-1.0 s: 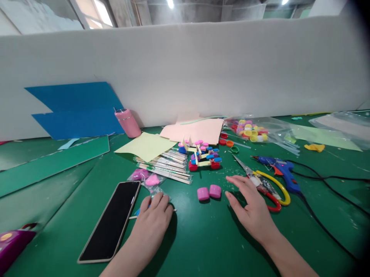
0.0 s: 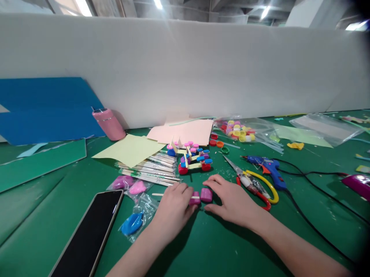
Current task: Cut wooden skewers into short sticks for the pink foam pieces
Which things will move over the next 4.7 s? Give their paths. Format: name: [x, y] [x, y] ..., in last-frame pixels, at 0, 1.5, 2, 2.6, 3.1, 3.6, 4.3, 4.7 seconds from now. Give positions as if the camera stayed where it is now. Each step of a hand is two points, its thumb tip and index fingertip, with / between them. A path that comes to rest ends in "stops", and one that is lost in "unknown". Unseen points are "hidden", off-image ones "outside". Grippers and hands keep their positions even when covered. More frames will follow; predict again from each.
wooden skewer: [176, 196] [217, 259] outside [170, 236] [172, 217] [175, 217] stops
left hand: [194, 202]/[194, 195] outside outside [197, 232]/[191, 242] [189, 215]/[193, 215] [192, 215]/[195, 218] stops

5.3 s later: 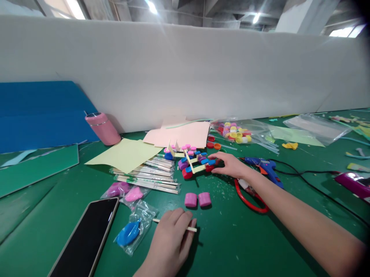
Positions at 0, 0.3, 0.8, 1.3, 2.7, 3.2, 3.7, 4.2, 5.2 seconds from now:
wooden skewer: [175, 225] [175, 225] [175, 225] hidden [175, 231] [199, 225] [190, 215] [186, 215] [176, 203]
red and blue foam and stick model: [198, 168] [198, 169] [196, 173] [191, 168] [188, 164] stops
right hand: [212, 172]/[207, 159] [212, 172]/[207, 159] [208, 174]/[203, 167] [202, 171]/[199, 163] [198, 244]/[193, 232] [219, 206]/[217, 212] [214, 201]/[214, 211] [209, 209]/[208, 216] [258, 170]/[253, 181]

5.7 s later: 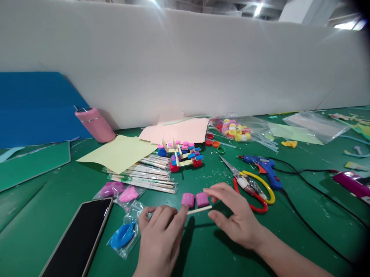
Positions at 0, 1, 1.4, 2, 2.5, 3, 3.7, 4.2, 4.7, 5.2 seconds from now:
wooden skewer: [187, 213] [182, 213] [182, 214] [182, 214] [177, 209] [175, 206] [176, 176] [176, 173] stops
left hand: [177, 220]/[189, 209] [181, 218]/[183, 208] [181, 218]/[185, 209] [180, 221]/[185, 212] [176, 216]/[182, 208] [176, 210]/[177, 203] [178, 175]/[174, 181] [177, 175]/[174, 177] [177, 172]/[174, 176] [179, 170]/[173, 176]
right hand: [212, 212]/[205, 198] [209, 211]/[201, 205] [207, 211]/[199, 208] [207, 211]/[199, 209] [248, 177]/[245, 169] [253, 194]/[251, 185] [254, 194]/[251, 187] stops

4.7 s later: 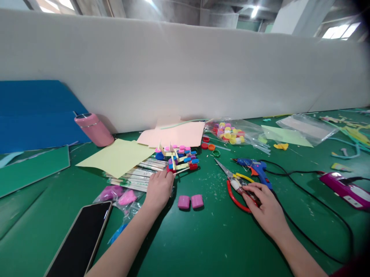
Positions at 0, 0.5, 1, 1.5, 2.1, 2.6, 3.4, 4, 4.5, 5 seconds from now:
wooden skewer: [173, 174] [174, 173] [174, 173] [174, 172] [182, 203] [183, 202] [185, 211] [190, 213] [190, 213] [193, 215]
red and yellow handled scissors: [237, 184] [237, 184] [237, 184] [237, 184] [238, 184] [253, 195] [224, 240] [224, 243] [224, 244] [227, 249]
left hand: [174, 176]/[172, 179] [176, 174]/[170, 179] [176, 173]/[171, 179] [176, 173]/[171, 179] [182, 207]/[187, 208] [184, 206]/[190, 210] [185, 217]/[190, 225] [187, 218]/[189, 232] [187, 219]/[187, 236] [190, 223]/[195, 227]
right hand: [245, 195]/[243, 189] [246, 195]/[243, 189] [246, 195]/[243, 189] [246, 195]/[243, 189] [246, 195]/[243, 180] [251, 207]/[248, 190] [223, 268]/[221, 219] [221, 264]/[220, 218] [221, 261]/[221, 224] [227, 259]/[225, 244]

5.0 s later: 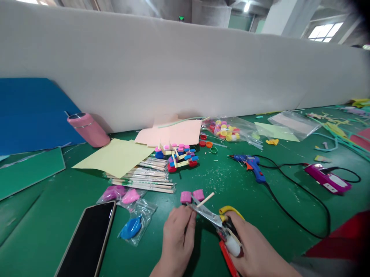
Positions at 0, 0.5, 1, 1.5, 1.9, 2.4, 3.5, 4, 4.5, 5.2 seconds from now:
wooden skewer: [196, 208] [198, 210] [198, 216] [197, 215] [197, 214] [196, 214] [197, 215] [197, 216] [197, 211] [197, 212]
red and yellow handled scissors: [227, 235] [230, 236] [232, 242] [231, 240] [231, 235] [230, 235] [232, 238] [233, 236] [231, 234] [230, 233]
left hand: [194, 215]/[199, 218] [197, 217]/[203, 221] [198, 217]/[204, 225] [197, 216]/[201, 226] stops
right hand: [228, 243]/[226, 231] [229, 246]/[229, 234] [231, 251]/[228, 237] [231, 248]/[229, 237] [229, 242]/[228, 234] [228, 242]/[228, 232] [229, 247]/[230, 239] [229, 243]/[229, 235] [229, 239]/[228, 234] [227, 241]/[227, 234]

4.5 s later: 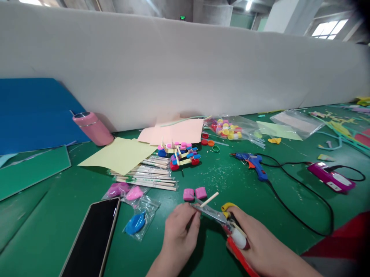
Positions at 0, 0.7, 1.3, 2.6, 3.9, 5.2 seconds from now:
red and yellow handled scissors: [233, 230] [232, 229] [235, 233] [233, 228] [236, 231] [237, 180]
left hand: [197, 212]/[202, 221] [198, 213]/[202, 220] [202, 213]/[205, 220] [201, 212]/[203, 217] [191, 209]/[192, 217] [194, 209]/[198, 209]
right hand: [231, 235]/[231, 231] [229, 237]/[230, 231] [232, 237]/[232, 232] [229, 239]/[229, 226] [229, 241]/[227, 224] [206, 201]/[198, 197]

